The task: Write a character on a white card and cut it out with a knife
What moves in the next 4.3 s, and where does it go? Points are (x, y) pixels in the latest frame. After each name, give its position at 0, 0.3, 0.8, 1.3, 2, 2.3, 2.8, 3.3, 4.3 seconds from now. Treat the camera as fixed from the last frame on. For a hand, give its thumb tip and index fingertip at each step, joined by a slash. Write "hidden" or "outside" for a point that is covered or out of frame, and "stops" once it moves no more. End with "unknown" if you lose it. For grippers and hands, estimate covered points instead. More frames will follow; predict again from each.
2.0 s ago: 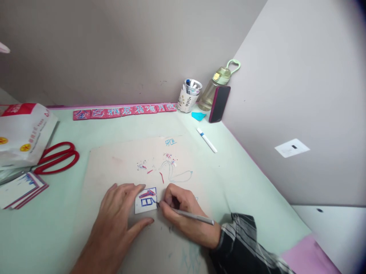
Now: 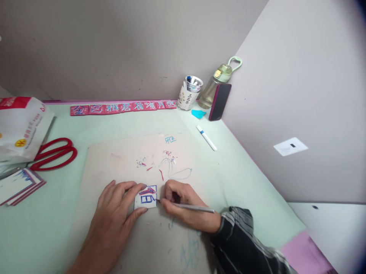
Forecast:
white card with blue character: (145, 197) (146, 197) (145, 198) (145, 197) (147, 208) (152, 210) (155, 207) stops
silver craft knife: (186, 206) (186, 204) (184, 211) (185, 211) (186, 205) (185, 207) (185, 206) (186, 213) (185, 216)
left hand: (142, 204)/(143, 187) (142, 203)/(144, 187) (143, 203)/(144, 187) (142, 203)/(144, 187) (145, 219)/(147, 192) (151, 216)/(147, 198) (149, 219)/(147, 203) (154, 218)/(148, 204) (154, 216)/(147, 204)
right hand: (165, 202)/(175, 203) (164, 200)/(174, 202) (163, 201)/(171, 204) (164, 203)/(172, 204) (164, 199)/(174, 203) (165, 198)/(172, 203) (164, 196)/(173, 202) (163, 199)/(171, 205) (163, 203)/(169, 210)

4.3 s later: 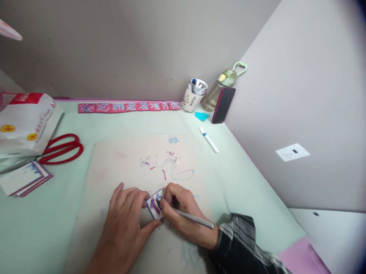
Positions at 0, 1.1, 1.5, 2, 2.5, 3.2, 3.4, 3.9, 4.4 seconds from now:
silver craft knife: (187, 215) (184, 229) (185, 219) (185, 218) (184, 227) (185, 221) (186, 216) stops
left hand: (155, 214)/(150, 202) (149, 196)/(155, 200) (146, 201)/(147, 206) (154, 208)/(151, 191) (145, 202)/(158, 195) (143, 199)/(143, 204) (156, 213)/(151, 197) stops
right hand: (165, 202)/(171, 208) (163, 203)/(167, 216) (164, 204)/(173, 210) (163, 203)/(173, 209) (165, 203)/(169, 214) (162, 203)/(172, 211) stops

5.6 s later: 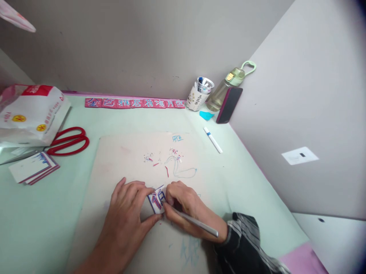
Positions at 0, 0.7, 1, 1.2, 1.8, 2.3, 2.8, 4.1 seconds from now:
left hand: (155, 208)/(153, 194) (155, 208)/(153, 194) (155, 208)/(153, 194) (155, 208)/(154, 193) (151, 207)/(153, 193) (144, 213)/(145, 212) (152, 211)/(153, 194) (150, 211)/(153, 194)
right hand: (168, 205)/(176, 207) (171, 209)/(179, 211) (173, 211)/(180, 213) (171, 209)/(180, 213) (171, 205)/(181, 211) (171, 202)/(179, 209) (170, 202)/(178, 211) (171, 209)/(182, 215)

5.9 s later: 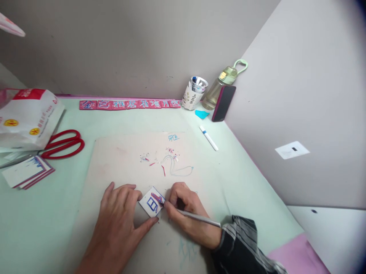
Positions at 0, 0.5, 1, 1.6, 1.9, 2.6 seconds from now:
left hand: (150, 211)/(144, 202) (151, 211)/(143, 200) (145, 204)/(151, 206) (149, 212)/(155, 216) (149, 212)/(157, 213) (144, 207)/(135, 197)

